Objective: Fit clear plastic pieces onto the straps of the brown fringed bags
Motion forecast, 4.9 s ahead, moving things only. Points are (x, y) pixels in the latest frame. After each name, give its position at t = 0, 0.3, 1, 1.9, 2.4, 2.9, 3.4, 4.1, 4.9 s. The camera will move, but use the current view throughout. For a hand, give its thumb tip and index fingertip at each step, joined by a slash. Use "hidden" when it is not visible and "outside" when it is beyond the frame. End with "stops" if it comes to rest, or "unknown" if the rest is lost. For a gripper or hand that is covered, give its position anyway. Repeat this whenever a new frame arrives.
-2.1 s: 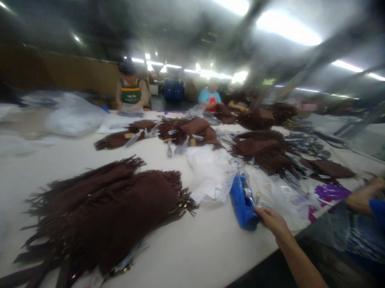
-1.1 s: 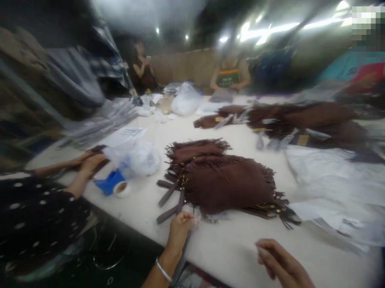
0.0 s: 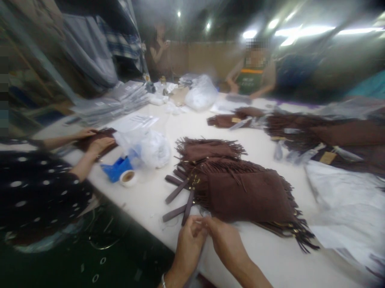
strap in a clear plastic sleeve: (203, 240) (203, 251) (204, 251) (207, 240) (209, 243) (205, 254) (205, 249) (208, 252) (208, 259)
left hand: (209, 229)/(205, 221) (209, 227)/(204, 221) (209, 228)/(204, 231) (209, 229)/(206, 230) (205, 220)/(207, 218) (207, 229)/(207, 234) (208, 228)/(206, 232) (208, 233)/(208, 235) (212, 236)/(213, 238)
right hand: (214, 230)/(203, 226) (217, 230)/(203, 223) (217, 233)/(209, 224) (217, 233)/(208, 228) (218, 236)/(209, 230) (222, 235)/(219, 243) (212, 223)/(213, 232) (212, 223)/(211, 231) (211, 225)/(208, 231)

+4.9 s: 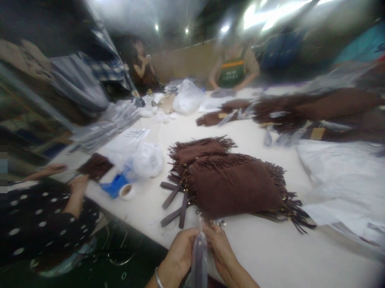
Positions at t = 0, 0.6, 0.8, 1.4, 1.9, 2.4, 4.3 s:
strap in a clear plastic sleeve: (200, 254) (195, 257) (192, 257) (194, 255) (194, 252) (189, 249) hidden
left hand: (202, 232)/(204, 233) (203, 231)/(200, 238) (203, 231)/(201, 237) (195, 221)/(206, 238) (197, 222)/(203, 233) (198, 224)/(202, 230) (193, 193)/(197, 193)
right hand: (201, 222)/(202, 227) (202, 221)/(206, 230) (202, 221)/(207, 230) (202, 221)/(205, 232) (201, 219)/(203, 234) (206, 220)/(202, 218) (310, 180)/(301, 177)

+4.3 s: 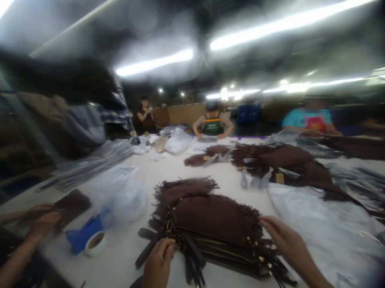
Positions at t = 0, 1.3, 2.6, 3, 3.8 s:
stack of brown fringed bags: (214, 226) (213, 220) (214, 231) (212, 239) (209, 283)
brown fringed bag: (185, 189) hidden (201, 210) (201, 212) (198, 239)
right hand: (268, 223)/(263, 220) (211, 225)/(206, 217) (210, 197)/(214, 190) (203, 197)/(210, 199) (200, 218)/(210, 222)

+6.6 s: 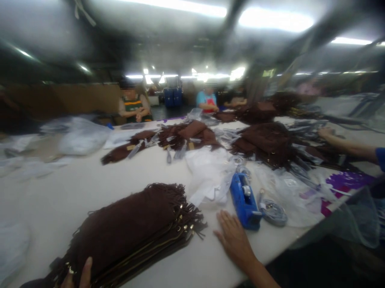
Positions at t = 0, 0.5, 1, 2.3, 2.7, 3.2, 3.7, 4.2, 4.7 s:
small clear plastic piece: hidden hidden (222, 236) (215, 283) outside outside outside outside outside
right hand: (217, 234)/(218, 217) (215, 231)/(218, 214) (228, 274)/(222, 254) outside outside outside outside outside outside

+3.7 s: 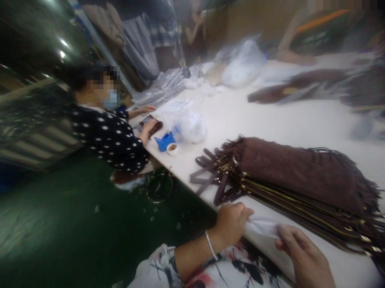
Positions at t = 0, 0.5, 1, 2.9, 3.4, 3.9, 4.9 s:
small clear plastic piece: (263, 227) (254, 227) (246, 224) (189, 186) (186, 177) (183, 170) (210, 190)
left hand: (252, 209)/(248, 222) (246, 225)/(239, 226) (243, 224)/(240, 234) (192, 182)/(199, 184) unknown
right hand: (283, 229)/(280, 238) (271, 219)/(274, 232) (258, 219)/(261, 229) (198, 192)/(199, 195) (172, 159)/(165, 146) (183, 159)/(183, 164) unknown

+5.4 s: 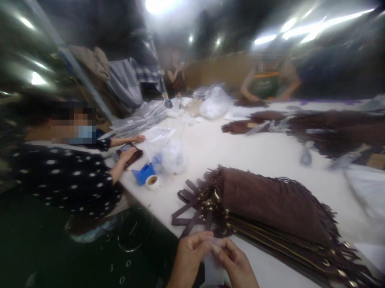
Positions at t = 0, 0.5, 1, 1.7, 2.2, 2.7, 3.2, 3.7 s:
small clear plastic piece: (214, 258) (221, 269) (219, 277) (217, 276) (216, 262) (213, 271) (219, 287) (218, 280)
left hand: (212, 241)/(214, 240) (221, 261)/(217, 265) (218, 253)/(220, 263) (218, 259)/(213, 263) (216, 263)/(218, 265) (212, 260)/(208, 275) (209, 260)/(211, 271) (212, 258)/(212, 259)
right hand: (215, 246)/(216, 254) (252, 281)/(244, 281) (227, 275)/(223, 266) (223, 269)/(223, 275) (227, 284)/(221, 273) (218, 265)/(213, 266) (217, 265)/(218, 276) (219, 263)/(222, 276)

